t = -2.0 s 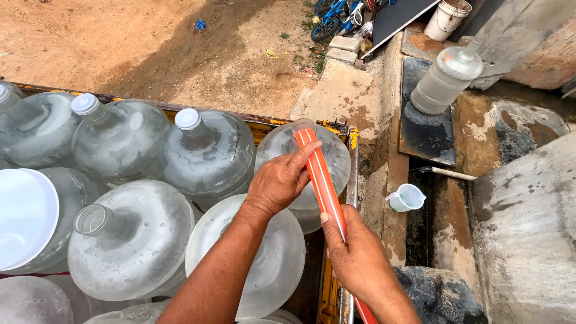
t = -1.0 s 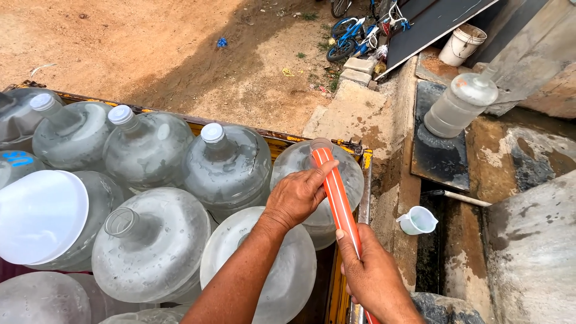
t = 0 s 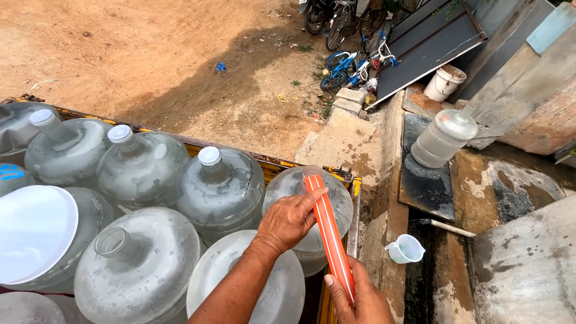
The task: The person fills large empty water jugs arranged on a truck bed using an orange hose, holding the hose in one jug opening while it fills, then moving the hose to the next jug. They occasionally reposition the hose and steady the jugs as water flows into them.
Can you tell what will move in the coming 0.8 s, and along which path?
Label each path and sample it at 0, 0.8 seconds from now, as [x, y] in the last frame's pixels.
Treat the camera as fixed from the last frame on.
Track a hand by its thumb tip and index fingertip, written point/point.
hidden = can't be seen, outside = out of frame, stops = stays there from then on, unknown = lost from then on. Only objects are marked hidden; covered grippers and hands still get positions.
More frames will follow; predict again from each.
orange hose with white stripes: [330, 236] [346, 221]
left hand: [317, 216]/[324, 186] [306, 195]/[302, 179]
right hand: [329, 274]/[344, 257] [352, 260]/[365, 249]

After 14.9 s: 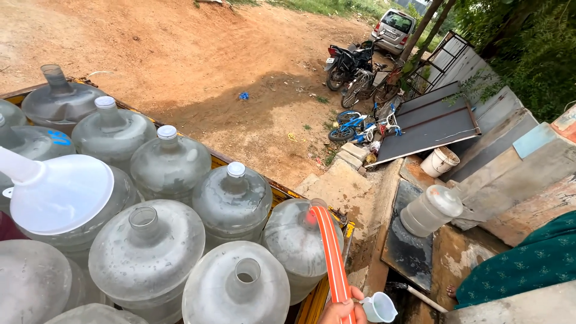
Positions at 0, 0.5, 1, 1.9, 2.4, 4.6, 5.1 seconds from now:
orange hose with white stripes: hidden hidden [320, 242] [305, 249] [297, 247] [289, 232] [287, 232]

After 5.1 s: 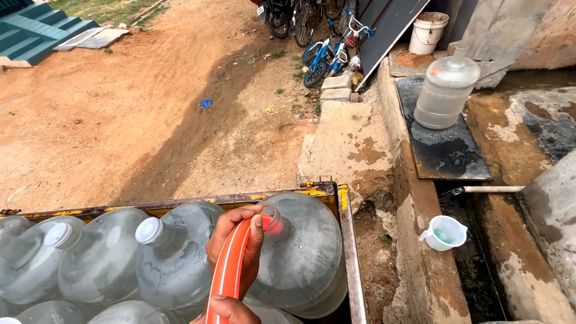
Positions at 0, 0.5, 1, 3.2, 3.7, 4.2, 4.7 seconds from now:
orange hose with white stripes: [229, 263] [228, 270] [229, 266] outside outside outside outside
left hand: [260, 219]/[251, 213] [263, 217]/[250, 212] [273, 262]/[261, 250] outside outside outside outside

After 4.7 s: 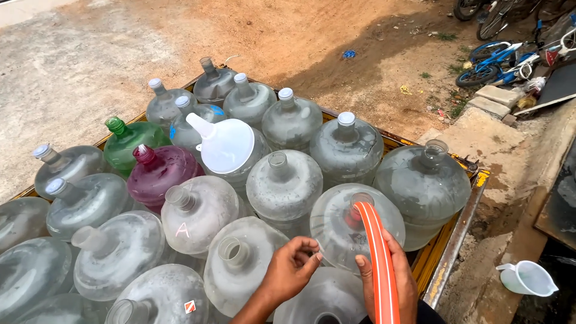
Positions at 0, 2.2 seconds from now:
orange hose with white stripes: [381, 257] [361, 253]
left hand: [324, 255]/[320, 243] [373, 213]/[369, 203]
right hand: [357, 257]/[386, 232] [364, 279]/[370, 266]

